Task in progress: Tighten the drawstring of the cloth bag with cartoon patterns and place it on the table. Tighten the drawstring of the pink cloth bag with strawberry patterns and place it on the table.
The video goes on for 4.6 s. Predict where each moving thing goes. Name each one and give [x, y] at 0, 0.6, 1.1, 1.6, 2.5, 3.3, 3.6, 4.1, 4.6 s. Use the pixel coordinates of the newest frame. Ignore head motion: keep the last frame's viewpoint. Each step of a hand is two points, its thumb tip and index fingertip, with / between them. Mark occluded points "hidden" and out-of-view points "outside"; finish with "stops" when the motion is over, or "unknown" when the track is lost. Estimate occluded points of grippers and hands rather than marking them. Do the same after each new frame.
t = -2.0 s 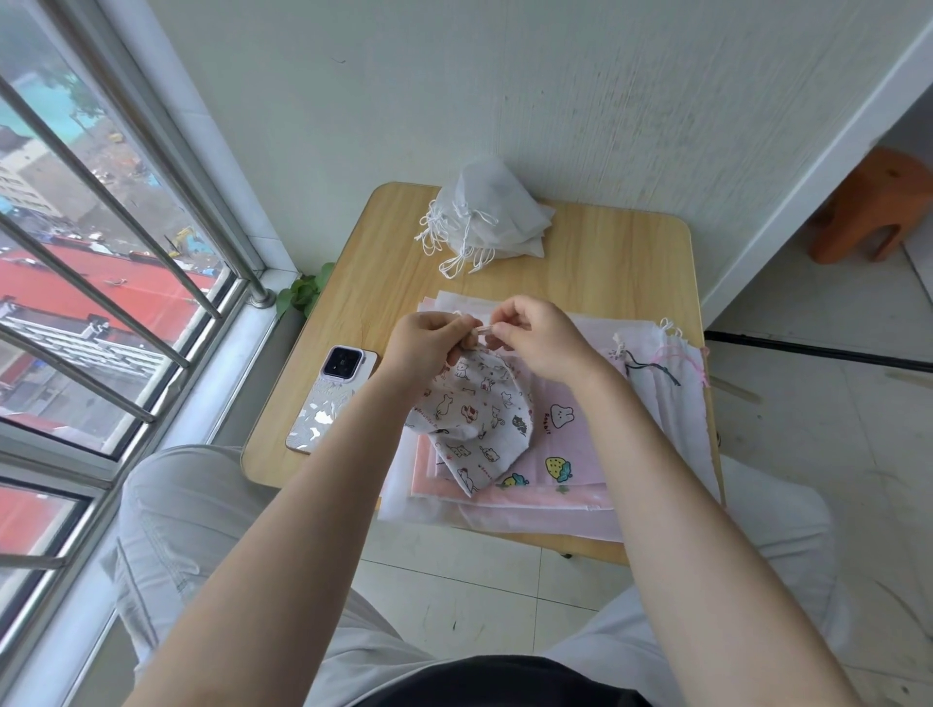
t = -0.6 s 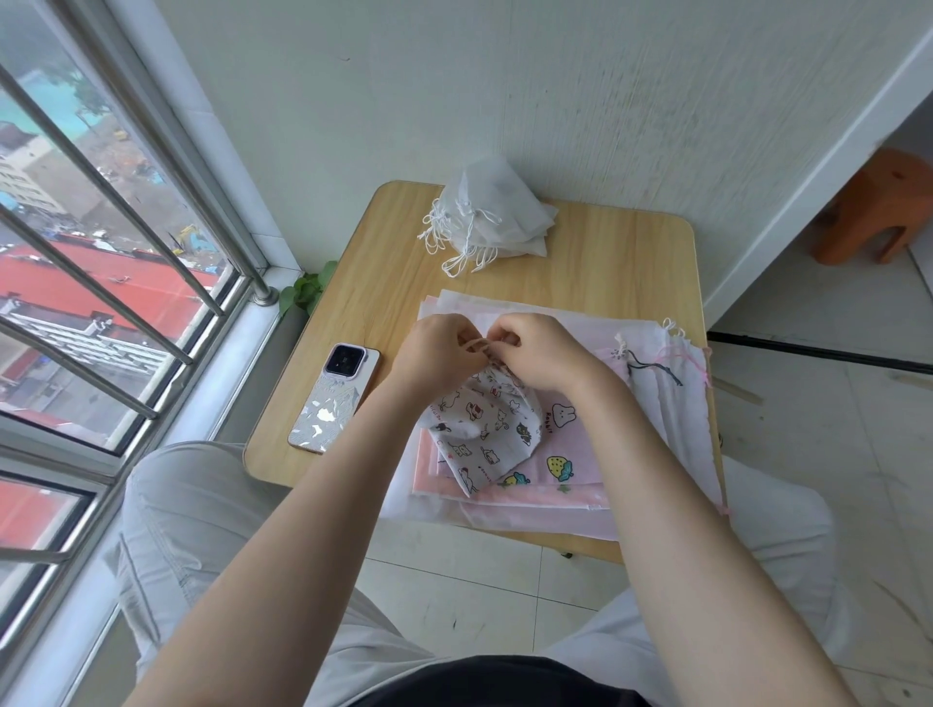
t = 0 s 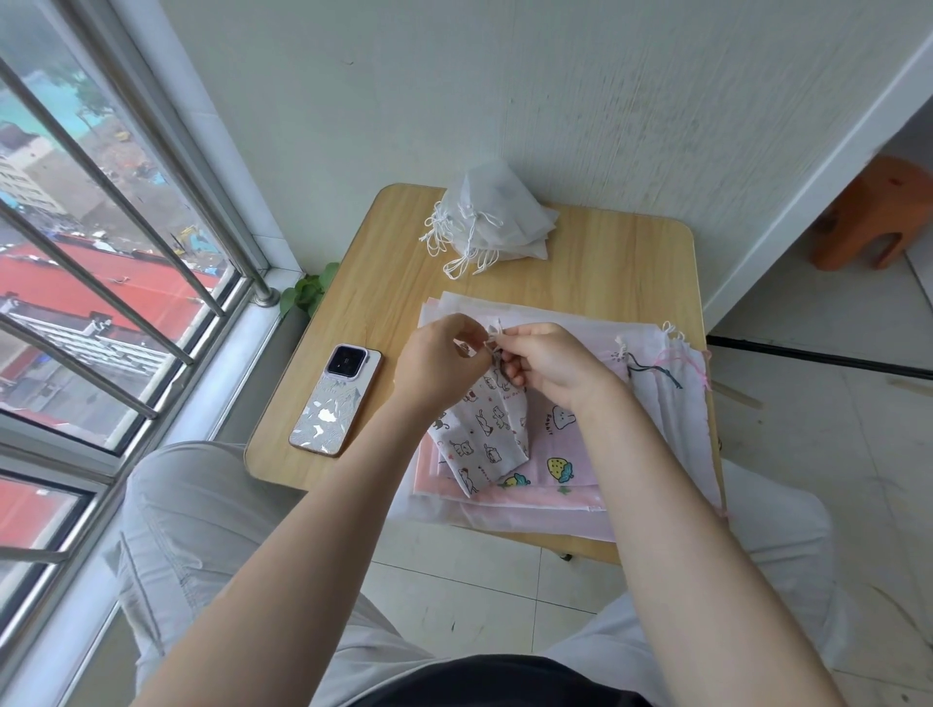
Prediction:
white cartoon-print drawstring bag: [481, 426] [478, 424] [476, 414] [470, 413] [486, 283] [499, 207] stops
pink strawberry-print drawstring bag: [553, 436] [553, 436] [553, 436] [553, 436] [553, 436] [553, 436] [553, 436] [531, 406] [490, 429]
left hand: [485, 348]/[484, 338] [478, 338]/[472, 356] [483, 338]/[477, 313] [508, 341]/[520, 309] [474, 195]/[468, 201] [429, 211]/[440, 218] [488, 336]/[493, 330] [523, 326]/[521, 337] [468, 369]/[454, 384]
right hand: [494, 342]/[490, 346] [497, 345]/[497, 344] [517, 309]/[515, 311] [502, 337]/[523, 319] [500, 255]/[529, 264] [520, 222]/[512, 231] [542, 336]/[534, 344] [548, 329]/[549, 308] [541, 343]/[533, 349]

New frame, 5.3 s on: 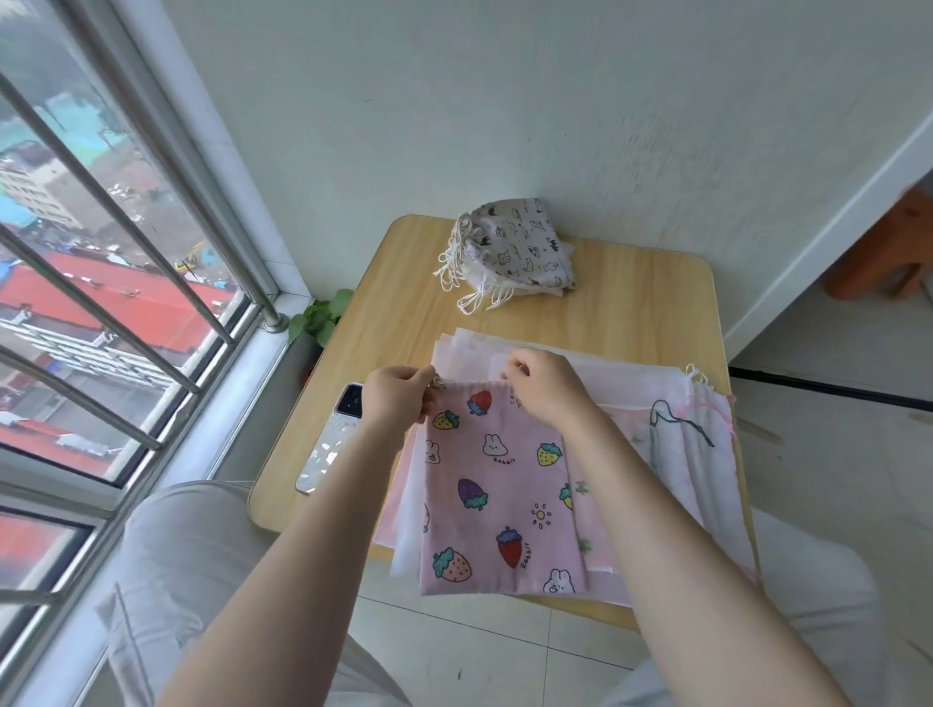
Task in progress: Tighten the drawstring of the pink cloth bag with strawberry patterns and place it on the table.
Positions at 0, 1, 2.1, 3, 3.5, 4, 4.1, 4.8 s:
pink strawberry-print drawstring bag: [499, 488] [499, 486] [499, 501] [501, 503] stops
left hand: [427, 371]/[436, 387] [396, 392]/[409, 399] [410, 377]/[405, 397] [479, 396]/[465, 426] [492, 385]/[501, 395] [495, 399]/[504, 420] [497, 407]/[505, 429] [491, 383]/[502, 393]
right hand: [512, 365]/[512, 379] [591, 369]/[586, 387] [587, 347]/[597, 371] [504, 395]/[516, 412] [509, 397]/[508, 402] [527, 353]/[521, 370] [501, 351]/[501, 365] [505, 402]/[511, 408]

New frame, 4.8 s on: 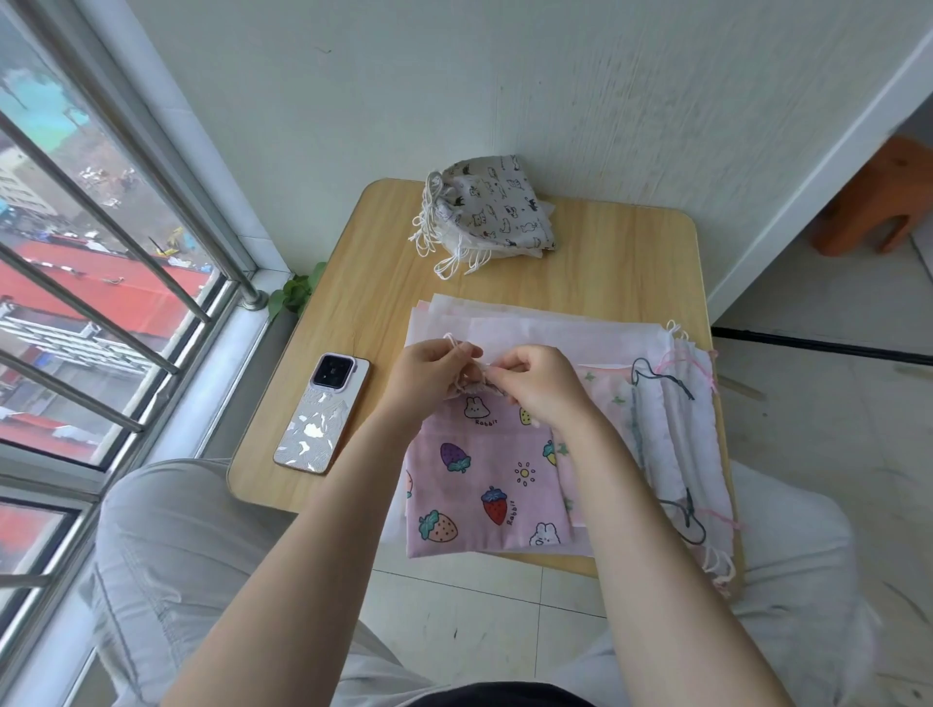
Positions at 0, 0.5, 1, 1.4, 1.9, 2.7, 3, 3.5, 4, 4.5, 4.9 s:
left hand: [467, 346]/[479, 356] [478, 376]/[479, 361] [469, 364]/[468, 360] [469, 365]/[463, 361] [474, 359]/[476, 364] [459, 359]/[455, 370] [428, 363]/[431, 369] [430, 363]/[422, 358] [459, 366]/[440, 377] [440, 361]/[438, 386] [471, 356]/[486, 363]
right hand: [482, 364]/[489, 371] [496, 380]/[480, 385] [481, 375]/[464, 370] [467, 379]/[470, 374] [483, 365]/[474, 377] [523, 306]/[528, 331] [528, 321]/[545, 332] [469, 383]/[484, 377] [475, 380]/[491, 382] [473, 365]/[486, 361] [467, 377]/[482, 380]

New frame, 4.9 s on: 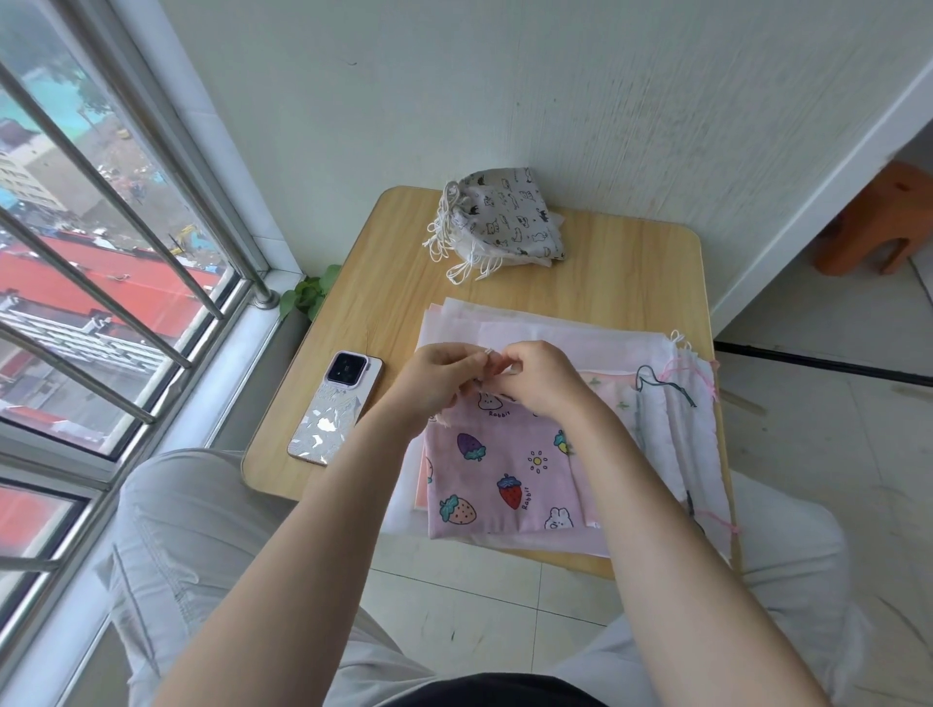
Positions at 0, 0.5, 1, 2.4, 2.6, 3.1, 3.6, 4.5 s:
pink strawberry-print drawstring bag: [500, 452] [501, 453] [503, 459] [504, 460] [504, 460] [504, 466] [503, 467] [508, 418]
left hand: [483, 357]/[496, 364] [499, 372]/[469, 398] [477, 363]/[479, 386] [479, 369]/[478, 362] [485, 367]/[480, 362] [472, 373]/[474, 369] [483, 359]/[475, 365] [493, 320]/[462, 334]
right hand: [478, 377]/[492, 381] [490, 333]/[488, 352] [488, 370]/[483, 365] [492, 362]/[488, 358] [498, 360]/[489, 353] [488, 370]/[486, 379] [491, 371]/[490, 367] [519, 343]/[531, 347]

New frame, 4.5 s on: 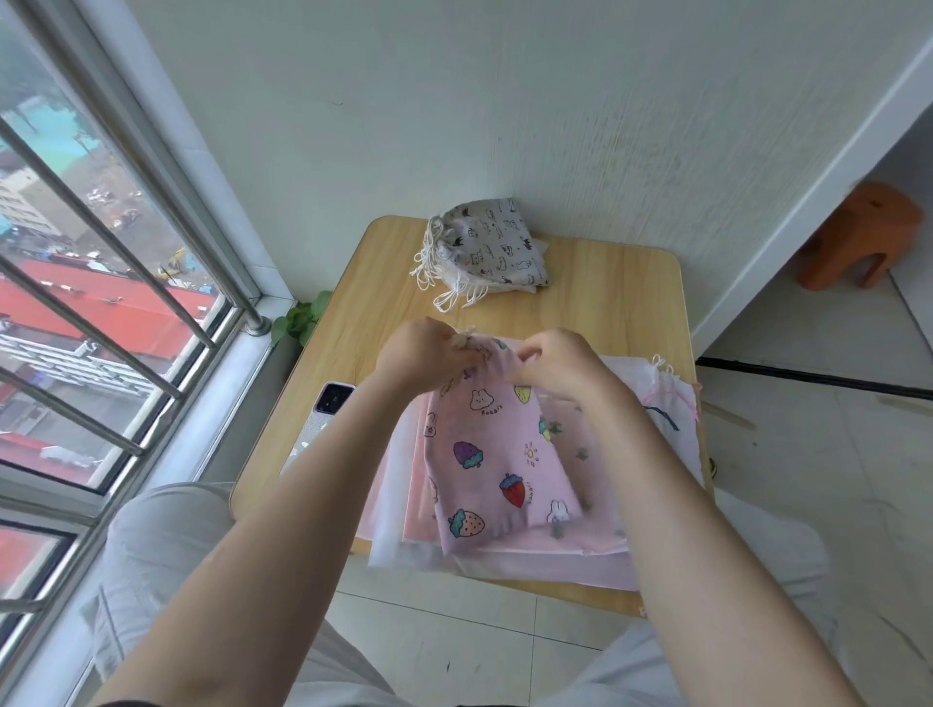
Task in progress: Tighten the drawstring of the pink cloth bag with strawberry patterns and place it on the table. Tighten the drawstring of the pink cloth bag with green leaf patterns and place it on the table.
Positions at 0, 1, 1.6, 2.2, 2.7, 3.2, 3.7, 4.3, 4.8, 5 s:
pink strawberry-print drawstring bag: [496, 445] [510, 236] stops
translucent pink drawstring bag with green leaf print: [577, 462] [577, 462] [551, 461] [470, 485] [458, 479] [495, 493] [510, 496] [519, 488] [505, 515] [507, 517]
left hand: [478, 350]/[448, 364] [497, 392]/[494, 386] [510, 396]/[499, 391] [459, 396]/[443, 418] [428, 346]/[435, 353] [443, 383]/[443, 405] [445, 379]/[437, 406] [431, 381]/[441, 388] [410, 382]/[411, 396] [437, 388]/[407, 403]
right hand: [503, 372]/[515, 375] [536, 365]/[532, 378] [520, 377]/[510, 385] [472, 386]/[481, 393] [464, 389]/[460, 386] [513, 395]/[504, 389] [545, 382]/[562, 399] [595, 320]/[594, 345] [559, 360]/[568, 368] [534, 381]/[546, 396]

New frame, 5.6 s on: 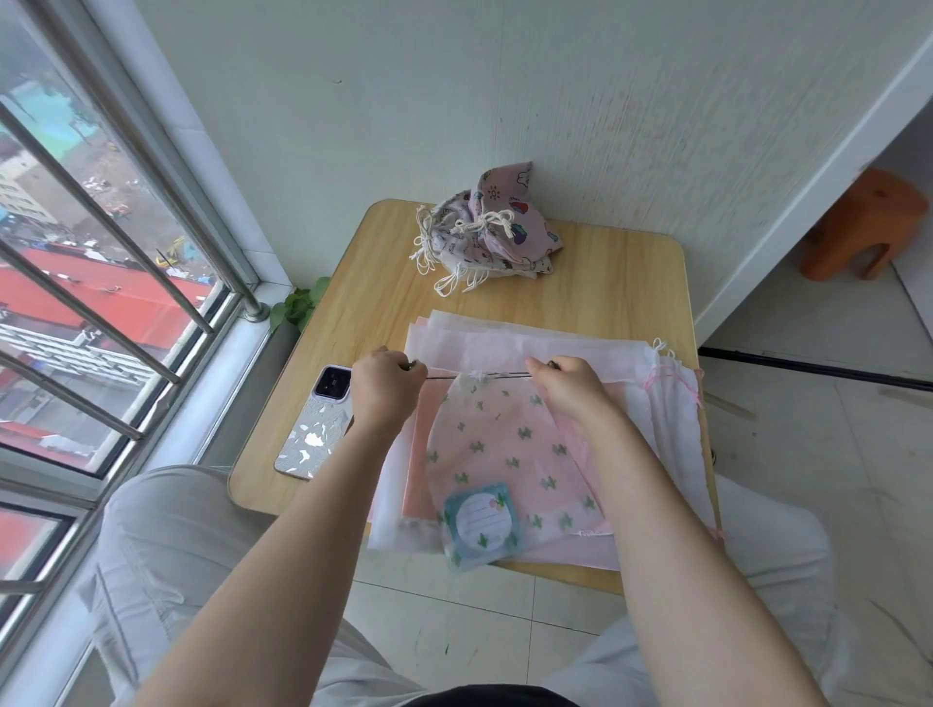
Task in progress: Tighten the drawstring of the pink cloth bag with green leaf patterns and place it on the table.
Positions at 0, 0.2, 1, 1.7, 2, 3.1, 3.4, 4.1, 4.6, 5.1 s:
translucent pink drawstring bag with green leaf print: [503, 466] [505, 467] [516, 460] [512, 483] [518, 490] [516, 478] [517, 479] [515, 474] stops
left hand: [409, 366]/[399, 386] [405, 370]/[401, 389] [477, 352]/[449, 378] [501, 351]/[505, 363] [516, 372]/[522, 386] [489, 375]/[493, 371] [480, 375]/[496, 366] [490, 362]/[494, 358] [485, 355]/[489, 370] [466, 355]/[472, 367]
right hand: [528, 358]/[558, 375] [538, 362]/[564, 376] [550, 321]/[543, 308] [496, 367]/[507, 387] [505, 320]/[497, 330] [492, 392]/[500, 402] [519, 354]/[504, 361] [504, 359]/[500, 359] [551, 308]/[534, 307] [521, 347]/[518, 360]

